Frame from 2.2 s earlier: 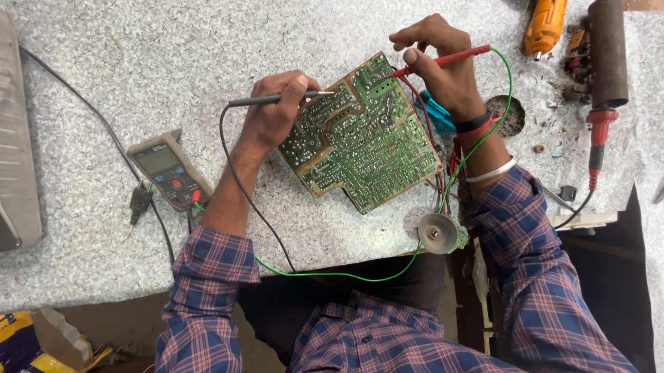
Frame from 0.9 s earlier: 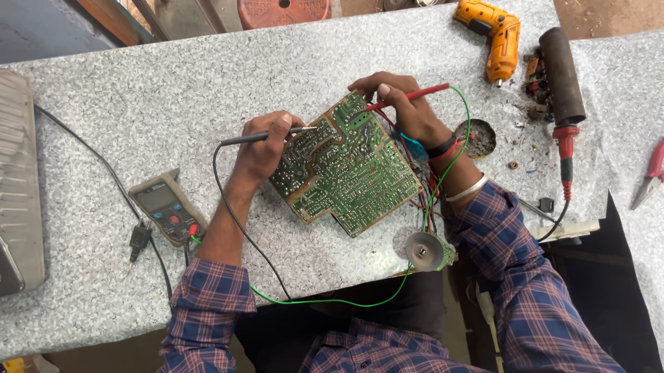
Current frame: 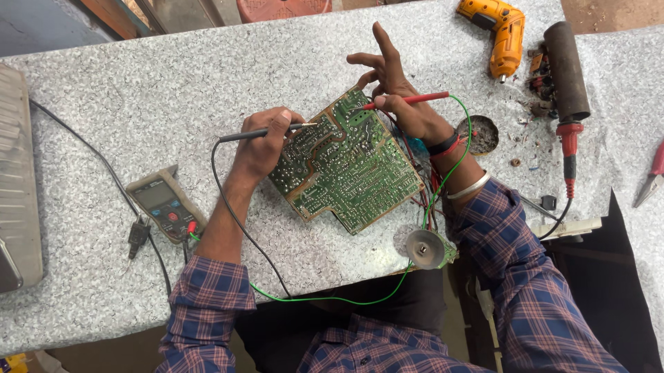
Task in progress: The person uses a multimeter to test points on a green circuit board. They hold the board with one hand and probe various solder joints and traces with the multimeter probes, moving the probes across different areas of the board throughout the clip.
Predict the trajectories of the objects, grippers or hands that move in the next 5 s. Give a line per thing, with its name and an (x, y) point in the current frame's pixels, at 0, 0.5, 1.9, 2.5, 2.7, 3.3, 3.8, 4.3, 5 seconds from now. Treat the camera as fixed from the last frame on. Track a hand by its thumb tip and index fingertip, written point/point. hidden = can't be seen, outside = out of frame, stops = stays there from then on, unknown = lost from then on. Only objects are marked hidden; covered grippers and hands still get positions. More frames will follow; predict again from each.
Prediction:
red multimeter probe: (406, 100) (406, 97) (406, 92) (427, 83) (432, 80) (443, 75) (443, 73) (442, 74) (433, 77)
left hand: (286, 110)/(301, 124) (287, 110)/(301, 125) (290, 109)/(304, 108) (290, 109)/(304, 117) stops
right hand: (378, 105)/(380, 31) (379, 102)/(374, 33) (381, 95)/(354, 95) (404, 74)/(364, 65) (413, 65)/(370, 60) (426, 51)/(396, 71) (422, 49)/(396, 87) (415, 56)/(396, 99) (399, 66)/(389, 105)

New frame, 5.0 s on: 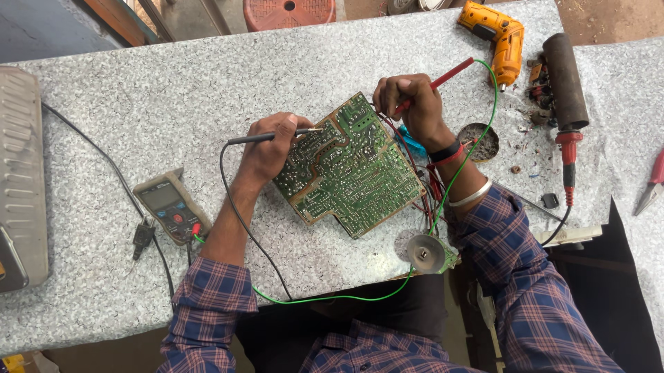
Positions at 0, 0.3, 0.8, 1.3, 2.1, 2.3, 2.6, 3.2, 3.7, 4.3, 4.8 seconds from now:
right hand: (401, 74)/(391, 111) (400, 75)/(391, 113) (395, 71)/(382, 108) (397, 61)/(379, 102) (390, 67)/(376, 109) (390, 67)/(376, 107) (389, 67)/(376, 107) (389, 68)/(375, 109) stops

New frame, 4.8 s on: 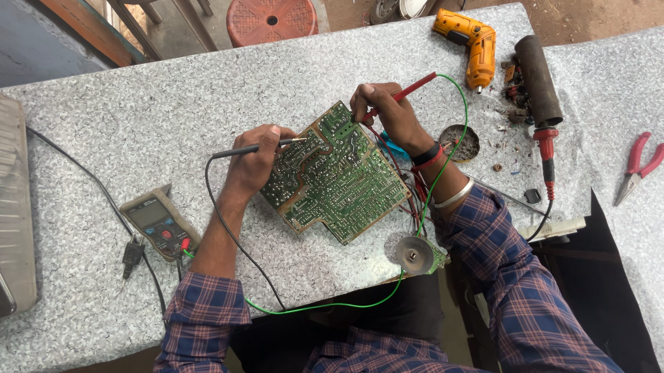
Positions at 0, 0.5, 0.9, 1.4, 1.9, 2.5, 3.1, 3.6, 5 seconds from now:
red multimeter probe: (400, 95) (399, 96) (392, 100) (387, 102) (383, 102) stops
right hand: (362, 76)/(352, 117) (361, 77)/(352, 117) (356, 88)/(355, 117) (347, 101)/(356, 120) stops

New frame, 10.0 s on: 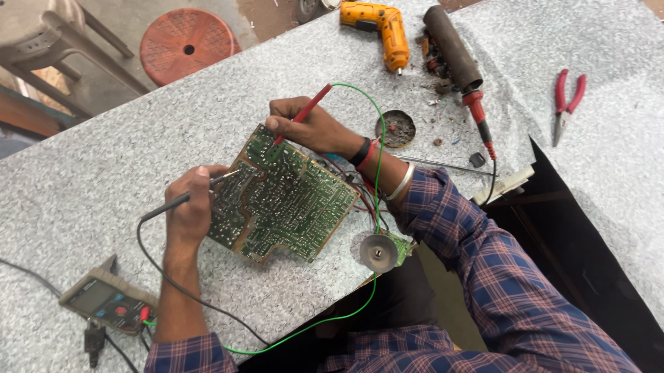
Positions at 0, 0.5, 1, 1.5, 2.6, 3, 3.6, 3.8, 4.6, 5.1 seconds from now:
black multimeter probe: (184, 198) (182, 198) (182, 198) (182, 199) (194, 206) (195, 206) (202, 203) stops
left hand: (200, 168)/(223, 170) (199, 167)/(221, 169) (198, 167)/(221, 171) (198, 167)/(223, 170) (210, 170)/(226, 170) (210, 170)/(228, 167) (217, 169)/(232, 167) stops

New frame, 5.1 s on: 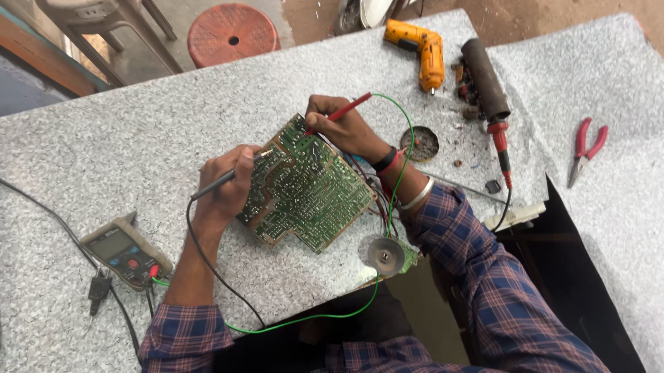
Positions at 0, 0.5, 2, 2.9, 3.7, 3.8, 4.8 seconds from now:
black multimeter probe: (225, 178) (226, 180) (233, 179) (242, 176) (221, 173) stops
left hand: (248, 147)/(261, 150) (248, 150)/(263, 148) (254, 150)/(266, 149) (262, 149)/(269, 149) (243, 142)/(253, 153) (243, 142)/(252, 155) (241, 143)/(245, 158)
right hand: (301, 115)/(311, 126) (300, 118)/(315, 130) (324, 92)/(306, 123) (319, 97)/(293, 78) (320, 114)/(287, 88) (320, 115)/(286, 89) (321, 132)/(277, 97)

